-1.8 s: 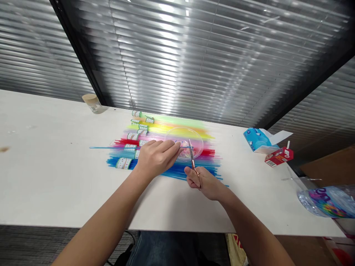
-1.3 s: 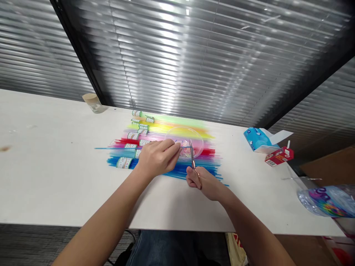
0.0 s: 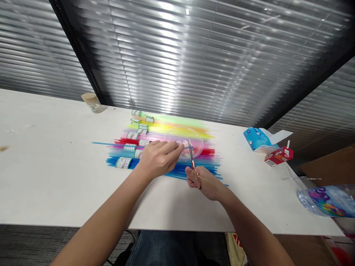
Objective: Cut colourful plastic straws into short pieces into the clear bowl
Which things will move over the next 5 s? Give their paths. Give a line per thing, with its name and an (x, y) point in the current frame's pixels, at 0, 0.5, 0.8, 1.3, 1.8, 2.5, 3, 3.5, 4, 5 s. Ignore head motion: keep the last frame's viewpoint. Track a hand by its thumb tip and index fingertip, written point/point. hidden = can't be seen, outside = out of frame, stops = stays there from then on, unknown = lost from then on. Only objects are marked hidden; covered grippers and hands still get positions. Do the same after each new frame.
metal scissors with rose-gold handles: (193, 163) (193, 163) (193, 163) (193, 161) (192, 160) (180, 158) (195, 148) (192, 150) (200, 148) (200, 150)
single blue plastic straw: (139, 146) (137, 146) (137, 146) (134, 142) (134, 140) (136, 138) (178, 142) (175, 139) stops
left hand: (178, 150)/(183, 147) (178, 149)/(184, 147) (178, 148)/(184, 146) (175, 146)/(177, 140) (168, 144)/(172, 140) (168, 143)/(170, 141) (174, 146)/(179, 144) (170, 144)/(174, 142) (169, 144)/(172, 140) (168, 144)/(172, 139)
right hand: (182, 168)/(197, 186) (183, 167)/(197, 187) (181, 168)/(197, 187) (183, 164)/(196, 184) (181, 166)/(196, 185) (182, 168)/(190, 176) (192, 154)/(186, 155) (187, 157)/(192, 165) (192, 154)/(199, 166) (191, 156)/(198, 165)

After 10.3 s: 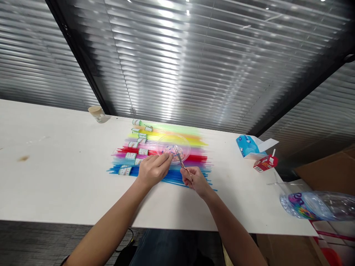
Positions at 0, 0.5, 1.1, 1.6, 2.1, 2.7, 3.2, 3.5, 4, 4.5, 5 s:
left hand: (169, 159)/(175, 157) (169, 159)/(175, 158) (167, 156)/(167, 154) (167, 155)/(167, 155) (169, 157)/(170, 156) stops
right hand: (179, 168)/(186, 180) (179, 168)/(186, 180) (184, 162)/(188, 177) (184, 163)/(187, 179) (181, 164)/(186, 178) (181, 164)/(186, 177) (182, 164)/(187, 178) (179, 167)/(185, 180) (179, 166)/(185, 178) (178, 168)/(185, 181) (178, 169)/(183, 181)

